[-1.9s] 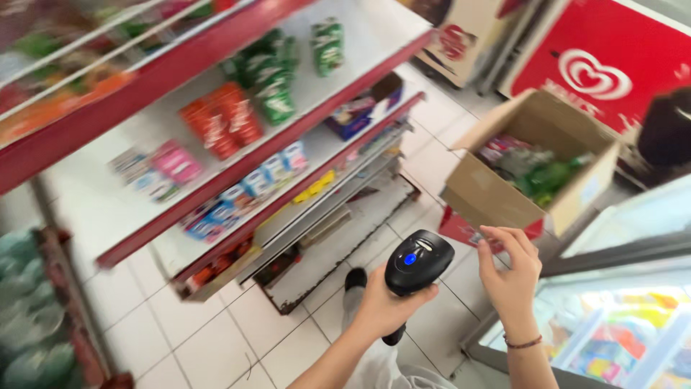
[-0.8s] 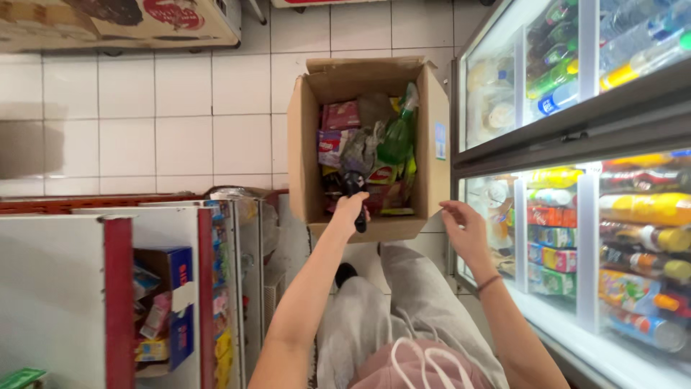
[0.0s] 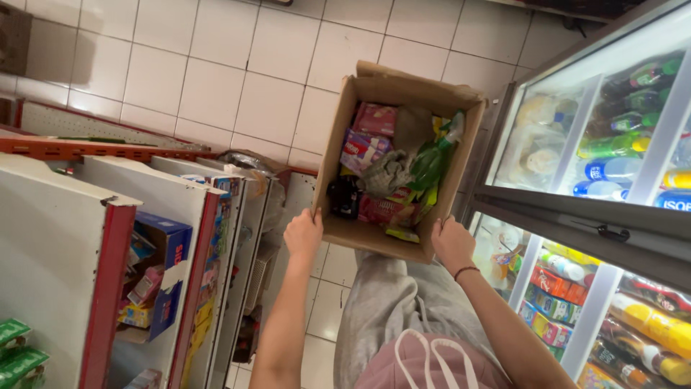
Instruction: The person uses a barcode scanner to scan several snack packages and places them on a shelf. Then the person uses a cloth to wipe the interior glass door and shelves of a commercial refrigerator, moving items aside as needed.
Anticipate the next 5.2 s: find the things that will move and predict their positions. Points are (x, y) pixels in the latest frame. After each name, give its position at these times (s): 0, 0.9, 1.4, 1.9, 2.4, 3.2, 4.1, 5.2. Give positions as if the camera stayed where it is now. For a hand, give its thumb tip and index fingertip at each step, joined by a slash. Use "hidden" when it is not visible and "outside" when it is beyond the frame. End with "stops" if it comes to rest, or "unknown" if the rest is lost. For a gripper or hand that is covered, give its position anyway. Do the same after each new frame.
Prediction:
open cardboard box: (395, 162) (444, 143) (408, 156) (414, 160) (455, 141) stops
green spray bottle: (433, 159) (433, 159) (433, 159) (430, 165) (465, 371) outside outside outside
left hand: (319, 208)/(309, 219) (354, 170)/(341, 181) (415, 144)/(399, 138) (444, 178)/(448, 157) outside unknown
right hand: (438, 222)/(446, 229) (474, 206)/(475, 219) (443, 232)/(449, 239) (422, 228)/(432, 239) (462, 380)/(458, 378) unknown

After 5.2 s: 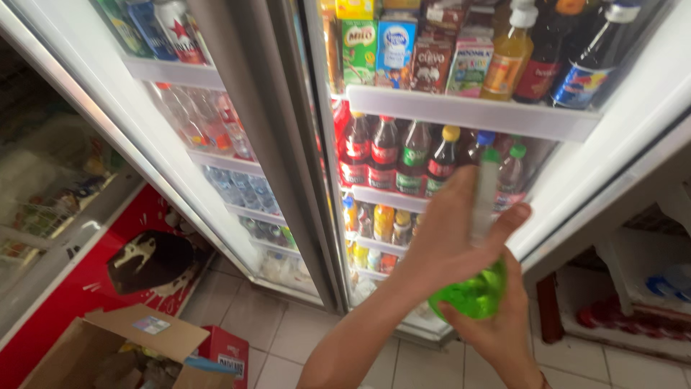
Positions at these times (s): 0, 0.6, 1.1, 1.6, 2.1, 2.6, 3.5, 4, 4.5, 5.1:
green spray bottle: (473, 272) (421, 295) (410, 328) (395, 339) (344, 328) (224, 194) outside (138, 217) (148, 238) (204, 295)
left hand: (528, 210)/(490, 189) (427, 243)/(416, 234) (437, 285)/(426, 281) (422, 305)/(410, 298) (357, 287)/(348, 287) (225, 142)/(223, 142) outside (177, 177)/(182, 166) (155, 193)/(159, 199) (236, 255)/(235, 252)
right hand: (444, 302)/(493, 244) (439, 341)/(467, 291) (475, 331)/(490, 305) (477, 330)/(487, 310) (437, 284)/(442, 266) (326, 251)/(323, 231) (153, 192)/(145, 170) (229, 171)/(230, 159) (238, 184)/(238, 173) (244, 187)/(244, 178)

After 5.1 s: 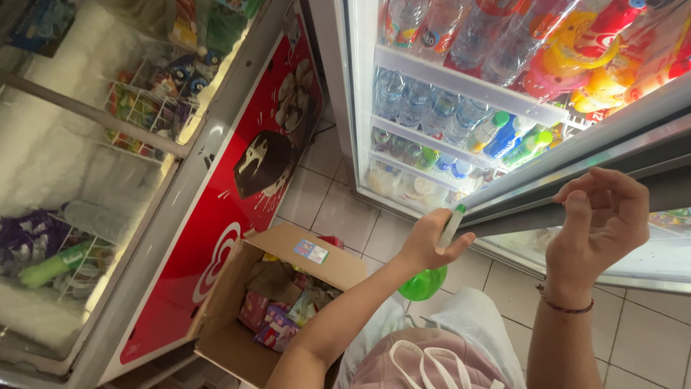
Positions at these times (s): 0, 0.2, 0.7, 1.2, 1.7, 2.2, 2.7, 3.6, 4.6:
green spray bottle: (425, 272) (402, 279) (349, 295) (288, 322) (308, 304) (317, 304) hidden hidden hidden
brown wiping cloth: (275, 260) (275, 260) (275, 260) (275, 260) (275, 260) (287, 251) (319, 253) (581, 333) hidden
left hand: (471, 237)/(455, 226) (444, 237)/(428, 231) (363, 250)/(349, 242) (282, 299)/(260, 299) (316, 290)/(284, 293) (336, 310)/(295, 299) (341, 288)/(296, 251) (540, 338)/(549, 302) unknown
right hand: (579, 189)/(592, 180) (575, 192)/(585, 182) (464, 169)/(466, 158) (312, 247)/(305, 241) (317, 267)/(312, 259) (310, 261)/(306, 262) (349, 276)/(343, 271) (614, 343)/(592, 318) outside

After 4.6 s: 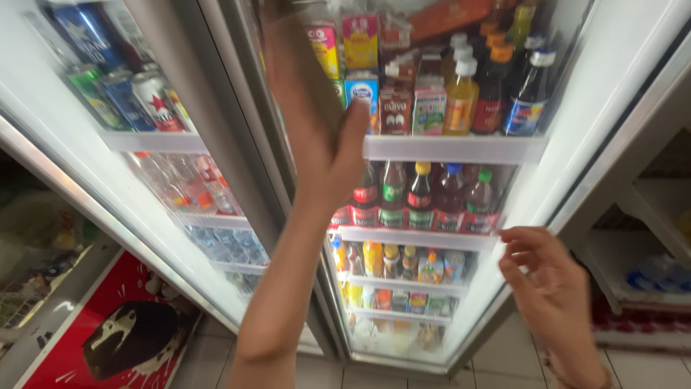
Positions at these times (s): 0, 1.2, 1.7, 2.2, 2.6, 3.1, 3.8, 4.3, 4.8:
brown wiping cloth: (308, 70) outside outside (631, 103) (531, 173) (448, 241) (385, 225) (356, 165) (376, 257)
left hand: (360, 109)/(307, 49) outside outside (591, 155)/(669, 128) (516, 195)/(571, 186) (447, 258)/(486, 252) (388, 234)/(412, 222) (368, 193)/(374, 164) (382, 277)/(391, 257)
right hand: (499, 260)/(499, 234) (645, 73)/(640, 47) (679, 88)/outside outside (663, 128)/(668, 126) (622, 167)/(614, 165) (519, 195)/(521, 194) (492, 237)/(491, 233) (470, 285)/(471, 277)

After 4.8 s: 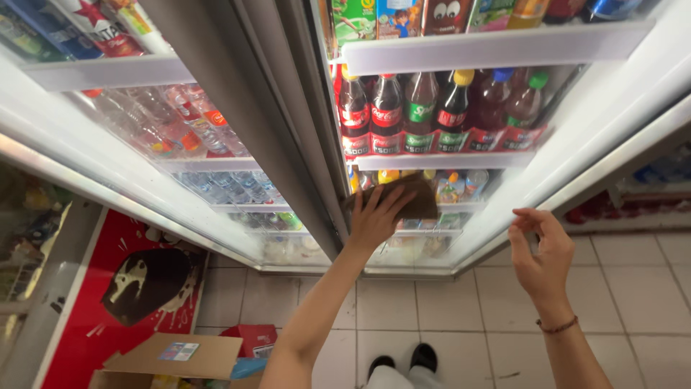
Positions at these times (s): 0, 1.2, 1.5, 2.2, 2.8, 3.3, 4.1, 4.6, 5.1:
brown wiping cloth: (397, 199) (392, 252) (383, 266) (395, 202) (427, 216) (443, 267) (475, 219) (553, 223) (510, 251)
left hand: (401, 213)/(411, 192) (395, 253)/(403, 248) (385, 270)/(394, 264) (416, 210)/(413, 197) (426, 225)/(436, 221) (447, 267)/(463, 266) (475, 227)/(490, 223) (543, 245)/(571, 236) (504, 262)/(524, 259)
right hand: (514, 224)/(516, 214) (448, 250)/(454, 241) (436, 256)/(447, 247) (436, 261)/(452, 248) (454, 263)/(457, 250) (490, 277)/(513, 265) (489, 275)/(502, 261) (501, 279)/(509, 261) (502, 301)/(506, 288)

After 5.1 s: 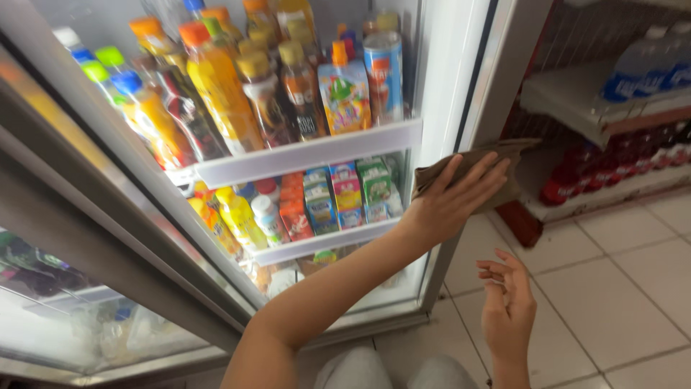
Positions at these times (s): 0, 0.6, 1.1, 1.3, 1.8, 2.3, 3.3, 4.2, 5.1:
brown wiping cloth: (473, 175) (435, 301) (404, 292) (372, 228) (375, 313) (293, 238) (294, 349) (324, 339) (390, 302)
left hand: (470, 203)/(502, 175) (426, 316)/(450, 297) (393, 295)/(410, 276) (365, 232)/(379, 220) (365, 328)/(374, 317) (283, 265)/(284, 254) (305, 348)/(300, 345) (323, 351)/(327, 341) (393, 309)/(404, 296)
right hand: (494, 284)/(492, 256) (457, 358)/(463, 333) (451, 359)/(461, 330) (427, 352)/(434, 322) (390, 354)/(394, 326) (348, 357)/(348, 330) (340, 379)/(337, 359) (382, 369)/(381, 353) (416, 366)/(413, 353)

